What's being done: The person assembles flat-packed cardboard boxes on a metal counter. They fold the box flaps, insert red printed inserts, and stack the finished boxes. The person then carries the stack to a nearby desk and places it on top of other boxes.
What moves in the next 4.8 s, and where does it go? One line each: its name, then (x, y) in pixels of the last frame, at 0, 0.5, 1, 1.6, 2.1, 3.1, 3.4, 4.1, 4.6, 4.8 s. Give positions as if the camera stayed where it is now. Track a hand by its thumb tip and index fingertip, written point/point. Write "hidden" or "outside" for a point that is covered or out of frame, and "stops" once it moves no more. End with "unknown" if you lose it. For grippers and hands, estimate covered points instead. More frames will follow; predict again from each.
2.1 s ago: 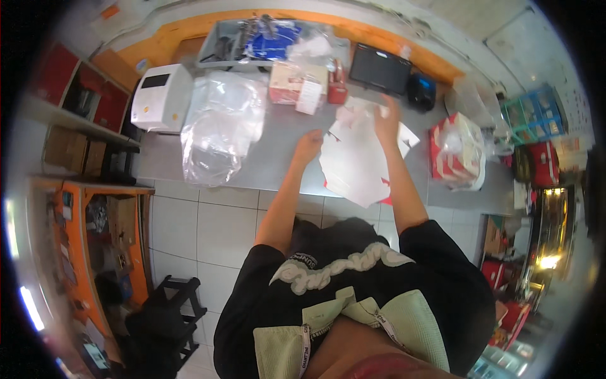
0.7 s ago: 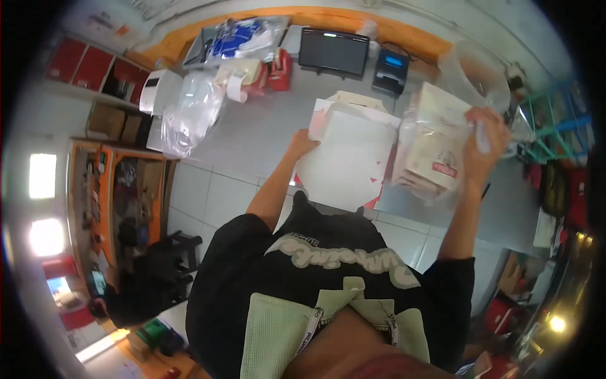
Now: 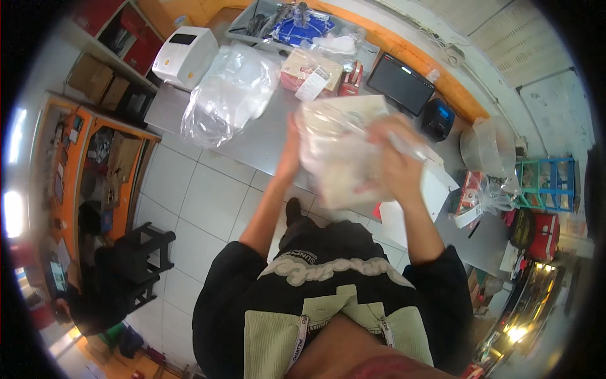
large plastic bag of cream and red boxes: (346, 152) (281, 122) (289, 125) stops
small plastic bag of red boxes: (475, 197) (475, 197) (487, 200) (475, 206) (407, 169) (338, 148) stops
red and white foldable cardboard box: (421, 204) (421, 204) (421, 204) (421, 204) (425, 204) (433, 206) (463, 222) (469, 232) (443, 250) (453, 261)
left hand: (297, 125)/(299, 114) (235, 150)/(242, 144) (237, 189)/(238, 186) (337, 167)/(336, 153) (312, 170)/(308, 156) (419, 202)/(432, 189) (463, 194)/(465, 187) (462, 204)/(456, 199) (436, 226)/(439, 227) (452, 232)/(448, 232)
right hand: (378, 135)/(377, 133) (265, 89)/(258, 89) (477, 195)/(487, 195) (496, 200)/(494, 194) (453, 154)/(441, 150) (448, 187)/(448, 184) (486, 207)/(491, 204) (471, 209)/(469, 195) (435, 235)/(434, 222) (447, 242)/(444, 233)

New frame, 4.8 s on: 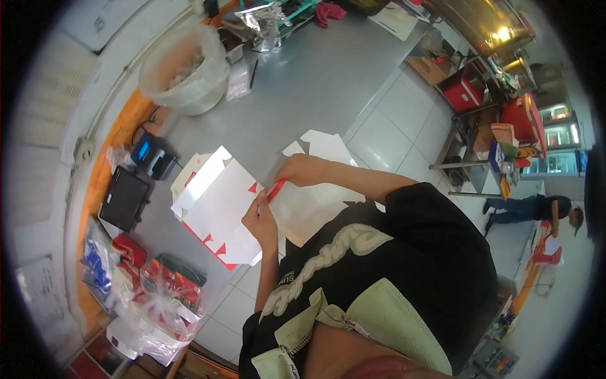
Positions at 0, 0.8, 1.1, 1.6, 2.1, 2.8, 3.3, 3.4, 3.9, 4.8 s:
red and white foldable cardboard box: (317, 185) (345, 79) (343, 60) (276, 78) (326, 85) (278, 151) (241, 221) (238, 222) (249, 192) (292, 121)
left hand: (265, 193)/(269, 189) (309, 78)/(319, 66) (325, 58)/(331, 43) (252, 101)/(242, 99) (290, 99)/(277, 97) (277, 184)/(254, 194) (246, 253)/(232, 262) (240, 257)/(227, 264) (235, 221)/(222, 217) (273, 141)/(251, 142)
right hand: (292, 179)/(279, 181) (368, 56)/(358, 48) (350, 59)/(336, 46) (355, 34)/(348, 24) (348, 61)/(346, 66) (281, 121)/(277, 121) (242, 167)/(236, 168) (240, 173)/(234, 174) (266, 157)/(268, 156) (297, 118)/(301, 122)

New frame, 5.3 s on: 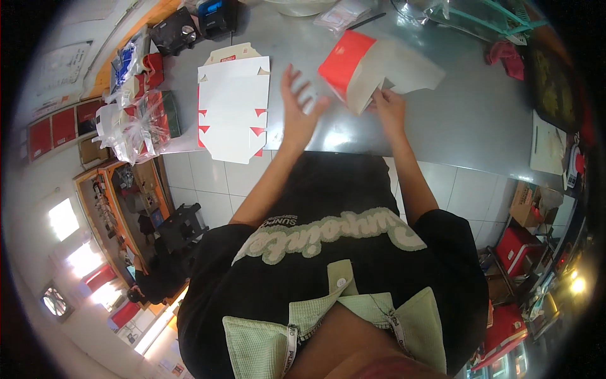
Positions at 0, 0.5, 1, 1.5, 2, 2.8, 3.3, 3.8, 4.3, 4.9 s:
red and white foldable cardboard box: (374, 68) (349, 59) (350, 55) (353, 50) (351, 50) (358, 59) (325, 64) stops
flat white and red box blank: (234, 108) (234, 108) (234, 108) (234, 108) (234, 108) (234, 108) (233, 110) (236, 20) (231, 107) hidden
stack of flat cardboard box blanks: (233, 104) (233, 104) (233, 104) (233, 104) (233, 104) (233, 104) (233, 104) (234, 109) (239, 106) (213, 84)
left hand: (329, 99)/(292, 70) (330, 92)/(301, 68) (334, 78)/(332, 77) (341, 71)/(339, 71) (340, 69)/(339, 69) (338, 93)/(343, 79) (235, 155)/(239, 157) (221, 134)/(204, 123) (223, 148)/(224, 141) (176, 114)/(162, 100)
right hand: (374, 89)/(370, 94) (350, 98)/(352, 109) (350, 102)/(355, 82) (351, 75)/(353, 72) (353, 73)/(346, 61) (339, 92)/(340, 86) (248, 74)/(245, 60) (255, 9)/outside (248, 144)/(234, 132) (252, 90)/(264, 74)

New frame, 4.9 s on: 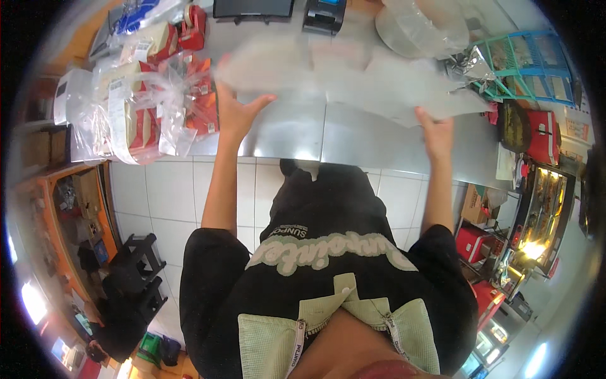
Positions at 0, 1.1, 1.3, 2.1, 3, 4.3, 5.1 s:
red and white foldable cardboard box: hidden (333, 78) (316, 96) (330, 93) (326, 99) (394, 136) (456, 132)
stack of flat cardboard box blanks: (355, 81) (336, 83) (317, 102) (334, 103) (381, 120) stops
left hand: (274, 94)/(241, 67) (303, 108)/(298, 100) (285, 116)/(270, 103) (303, 111)/(269, 106) (323, 123)/(312, 111) (375, 94)/(391, 60) (460, 130)/(466, 129)
right hand: (412, 109)/(417, 99) (353, 60)/(361, 50) (356, 72)/(361, 56) (372, 68)/(373, 52) (349, 77)/(362, 58) (421, 125)/(423, 125) (471, 142)/(469, 130)

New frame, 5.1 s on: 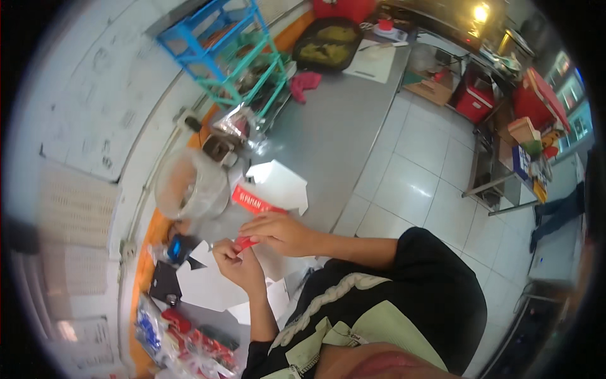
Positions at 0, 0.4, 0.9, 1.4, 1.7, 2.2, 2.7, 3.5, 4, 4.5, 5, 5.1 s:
red and white foldable cardboard box: (270, 191) (270, 191) (270, 191) (270, 191) (270, 191) (270, 191) (270, 191) (270, 191) (252, 196) stops
red and white foldable cardboard box: (232, 275) (289, 232) (309, 213) (288, 202) (305, 184) (331, 208) (330, 200) (292, 180) (279, 175) (274, 177) stops
left hand: (246, 244)/(237, 253) (213, 204)/(217, 186) (284, 190)/(276, 183) (245, 200)/(220, 189) (318, 235)/(280, 190) (293, 215)/(297, 208) (297, 215)/(296, 207) (290, 202)/(286, 197) (281, 214)/(272, 208) (294, 218)/(279, 211) (286, 213)/(276, 204) (285, 213)/(275, 203)
right hand: (257, 238)/(247, 235) (311, 153)/(302, 164) (295, 180)/(290, 182) (297, 155)/(288, 151) (284, 190)/(277, 170) (314, 203)/(301, 202) (319, 173)/(308, 167) (315, 191)/(300, 175) (297, 211)/(283, 204) (301, 210)/(284, 205) (294, 216)/(279, 205) (294, 215)/(280, 205)

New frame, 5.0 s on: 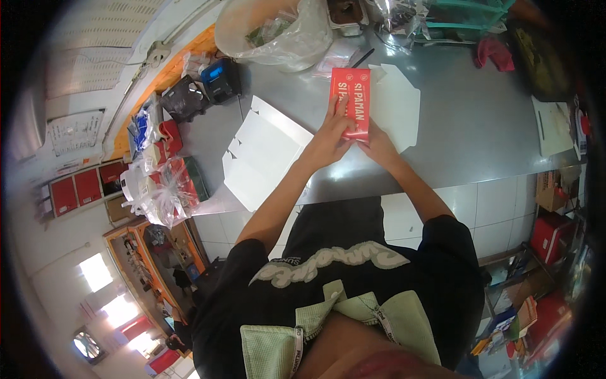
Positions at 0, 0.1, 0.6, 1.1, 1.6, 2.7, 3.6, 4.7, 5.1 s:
red and white foldable cardboard box: (381, 106) (379, 105) (379, 101) (374, 104) (373, 102) (365, 103) stops
red and white foldable cardboard box: (265, 153) (265, 153) (265, 153) (265, 153) (265, 153) (265, 160) (229, 217) (218, 217) (270, 214)
left hand: (353, 142)/(353, 128) (353, 141)/(353, 126) (350, 134)/(348, 118) (349, 132)/(345, 114) (347, 133)/(345, 113) (238, 184)/(238, 178) (227, 198)/(212, 168) (223, 204)/(211, 205) (192, 185)/(203, 162)
right hand: (357, 144)/(355, 122) (358, 142)/(356, 121) (362, 134)/(361, 117) (359, 132)/(356, 116) (357, 131)/(355, 119) (291, 135)/(292, 117) (227, 186)/(222, 189) (224, 205)/(231, 199) (316, 154)/(306, 158)

